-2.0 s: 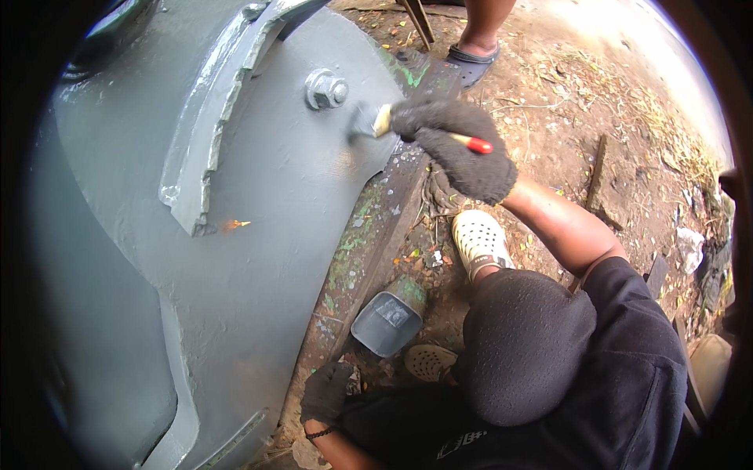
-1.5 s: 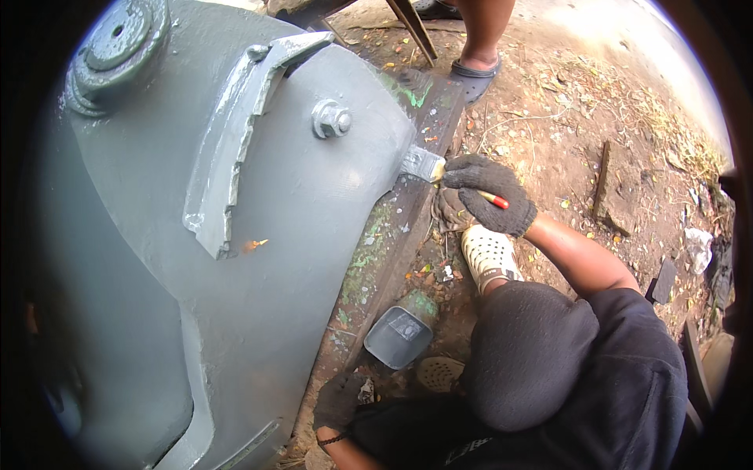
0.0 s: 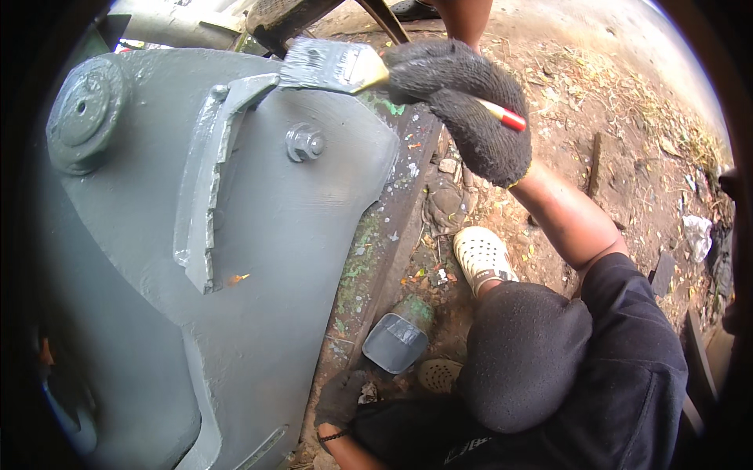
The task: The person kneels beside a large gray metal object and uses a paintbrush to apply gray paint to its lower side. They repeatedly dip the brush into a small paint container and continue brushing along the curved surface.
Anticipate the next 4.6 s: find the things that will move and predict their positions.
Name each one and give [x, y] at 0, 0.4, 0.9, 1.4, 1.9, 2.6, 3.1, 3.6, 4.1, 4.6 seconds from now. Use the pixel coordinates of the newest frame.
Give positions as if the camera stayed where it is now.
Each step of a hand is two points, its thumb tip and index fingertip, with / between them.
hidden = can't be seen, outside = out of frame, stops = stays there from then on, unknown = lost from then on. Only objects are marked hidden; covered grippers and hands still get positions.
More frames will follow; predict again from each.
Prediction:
paintbrush with red-tipped wooden handle: [398, 80] [444, 143] [433, 137] [421, 76] [445, 138] [438, 128] [427, 91] [453, 128] [423, 90] [427, 115]
right hand: [425, 102]/[396, 85] [452, 155]/[439, 140] [450, 161]/[425, 150] [433, 95]/[414, 81] [449, 139]/[440, 132] [445, 134]/[435, 126] [429, 104]/[417, 94] [460, 129]/[449, 120] [443, 102]/[422, 87] [431, 117]/[420, 109]

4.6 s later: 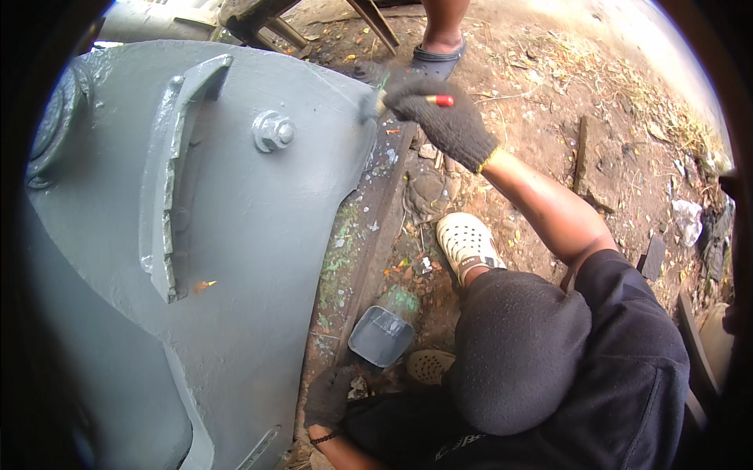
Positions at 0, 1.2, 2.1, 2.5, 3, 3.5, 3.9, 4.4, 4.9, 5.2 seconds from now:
paintbrush with red-tipped wooden handle: [404, 102] [449, 58] [420, 92] [423, 120] [435, 97] [419, 86] [415, 95] [411, 116] [420, 102] [408, 115]
right hand: [408, 104]/[397, 97] [455, 80]/[443, 65] [414, 85]/[406, 84] [421, 114]/[412, 111] [430, 88]/[421, 92] [404, 91]/[409, 95] [400, 90]/[399, 99] [403, 96]/[403, 99] [408, 98]/[406, 98] [398, 104]/[395, 108]

